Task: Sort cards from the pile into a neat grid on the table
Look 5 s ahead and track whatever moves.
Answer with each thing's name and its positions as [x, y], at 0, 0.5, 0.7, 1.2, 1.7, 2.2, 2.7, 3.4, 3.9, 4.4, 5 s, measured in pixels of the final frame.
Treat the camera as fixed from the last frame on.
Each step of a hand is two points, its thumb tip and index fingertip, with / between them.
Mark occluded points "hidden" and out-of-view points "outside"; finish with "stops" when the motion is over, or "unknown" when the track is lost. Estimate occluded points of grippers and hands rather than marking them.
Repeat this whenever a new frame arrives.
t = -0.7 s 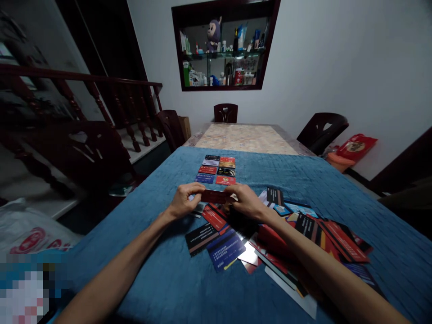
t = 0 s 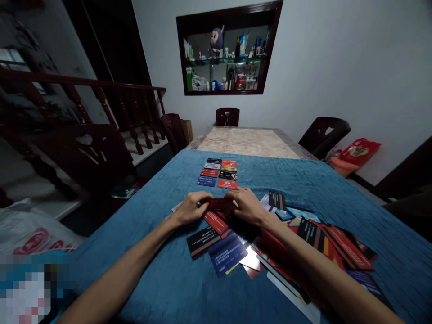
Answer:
red card with white text: [219, 204] [214, 197] [214, 196] [215, 194] [218, 187] [212, 173] [211, 169] stops
left hand: [206, 204]/[214, 201] [203, 194]/[209, 192] [203, 193]/[209, 191] [204, 195]/[210, 185] [205, 193]/[212, 176] [201, 177]/[211, 165] [202, 173]/[208, 169] [203, 175]/[206, 175] stops
right hand: [232, 207]/[226, 204] [226, 201]/[218, 189] [225, 199]/[218, 189] [228, 196]/[220, 187] [228, 193]/[224, 182] [223, 180]/[219, 169] [218, 174]/[218, 171] [217, 175]/[217, 174] stops

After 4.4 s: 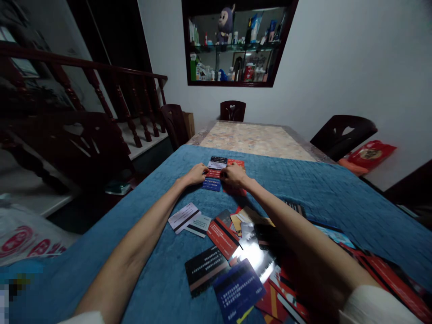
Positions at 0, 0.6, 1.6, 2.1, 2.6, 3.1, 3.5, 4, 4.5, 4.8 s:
blue card with white text: [239, 292] [239, 292] [239, 292] [239, 292] [240, 291] [238, 286] [234, 264] [234, 238] [235, 230] [242, 225]
left hand: [206, 175]/[209, 175] [205, 176]/[209, 174] [207, 192]/[214, 192] [224, 235]/[230, 236] [236, 296]/[226, 282] [241, 315]/[228, 291] [229, 277]/[231, 281] [222, 244]/[233, 241] [222, 236]/[231, 234] [224, 235]/[231, 235]
right hand: [222, 178]/[222, 176] [224, 178]/[223, 176] [232, 212]/[226, 207] [243, 254]/[236, 250] [260, 313]/[237, 274] [259, 308]/[241, 284] [248, 260]/[251, 268] [254, 242]/[247, 241] [255, 241]/[248, 241] [257, 228]/[254, 229]

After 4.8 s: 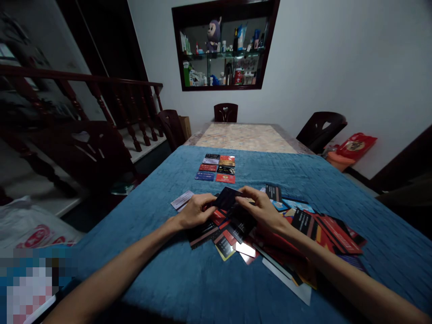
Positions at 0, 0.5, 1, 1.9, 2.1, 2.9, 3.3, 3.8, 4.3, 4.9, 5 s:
blue card with white text: [227, 199] [220, 197] [216, 200] [216, 194] [216, 194] [217, 191] [215, 187] [203, 173] stops
left hand: [214, 207]/[220, 207] [213, 201]/[217, 195] [212, 199]/[215, 199] [205, 191]/[208, 188] [205, 192]/[208, 186] [204, 197]/[212, 181] [203, 194]/[210, 177] [196, 179]/[201, 166] [197, 179]/[201, 169] [198, 180]/[202, 173] [198, 180]/[202, 174]
right hand: [236, 198]/[235, 200] [225, 193]/[224, 194] [222, 199]/[219, 196] [226, 197]/[222, 187] [226, 197]/[223, 187] [226, 197]/[225, 185] [225, 196]/[221, 181] [213, 180]/[211, 168] [210, 180]/[210, 171] [211, 181]/[212, 175] [211, 181]/[212, 176]

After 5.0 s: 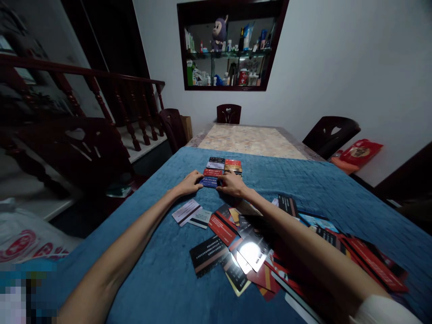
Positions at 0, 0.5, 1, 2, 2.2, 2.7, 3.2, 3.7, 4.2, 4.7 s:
red card with magnetic stripe: hidden hidden hidden [298, 262] [298, 262] [298, 262] [298, 262] [291, 260] [290, 249] [283, 243]
left hand: [202, 186]/[206, 179] [202, 186]/[206, 180] [202, 185]/[206, 181] [204, 179]/[204, 181] [209, 180]/[209, 183] [247, 209]/[249, 213] [304, 295]/[303, 269] [300, 291]/[294, 270] [294, 264]/[287, 260] [274, 242]/[287, 240]
right hand: [216, 189]/[217, 182] [217, 189]/[217, 182] [217, 189]/[217, 181] [244, 193]/[241, 190] [257, 200]/[252, 198] [274, 217]/[268, 216] [293, 236]/[285, 234] [318, 292]/[308, 271] [324, 275]/[302, 262] [317, 258]/[299, 248]

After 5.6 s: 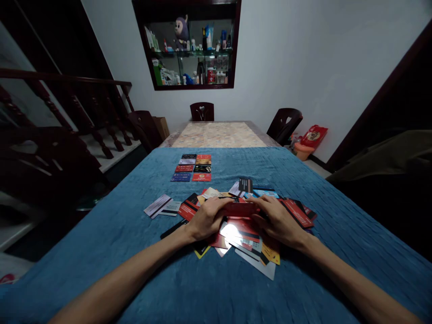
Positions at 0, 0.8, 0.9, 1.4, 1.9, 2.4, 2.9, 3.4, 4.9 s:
red card with magnetic stripe: [239, 210] [235, 203] [234, 202] [230, 196] [219, 174] [208, 159] [205, 154] [206, 155] [205, 158]
left hand: [225, 211]/[235, 202] [220, 204]/[230, 194] [220, 203]/[229, 192] [218, 198]/[226, 184] [209, 179]/[216, 166] [200, 162]/[205, 155] [199, 156]/[201, 153] [199, 158]/[199, 157] [197, 159]/[200, 160]
right hand: [254, 213]/[244, 201] [248, 209]/[241, 195] [248, 208]/[240, 194] [243, 199]/[235, 185] [227, 179]/[223, 166] [216, 164]/[211, 154] [214, 156]/[209, 151] [213, 157]/[209, 155] [212, 158]/[209, 158]

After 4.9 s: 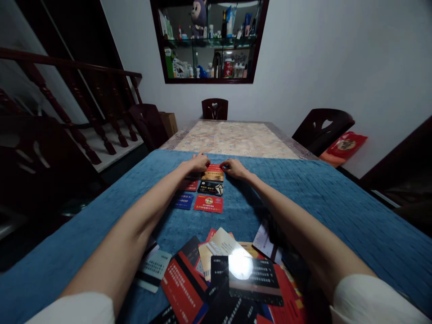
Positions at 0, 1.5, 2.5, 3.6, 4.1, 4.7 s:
red card with magnetic stripe: [215, 168] [213, 178] stops
glossy black card: [254, 280] [254, 280] [249, 278] [250, 292] [250, 281] [244, 263]
left hand: [203, 169]/[207, 170] [206, 207]/[216, 204] [240, 305]/[244, 286] [244, 298]/[242, 292] [238, 280]/[243, 274] [227, 259]/[240, 255]
right hand: [224, 170]/[219, 168] [242, 203]/[237, 208] [271, 303]/[252, 271] [270, 305]/[261, 295] [274, 279]/[256, 279] [267, 263]/[251, 255]

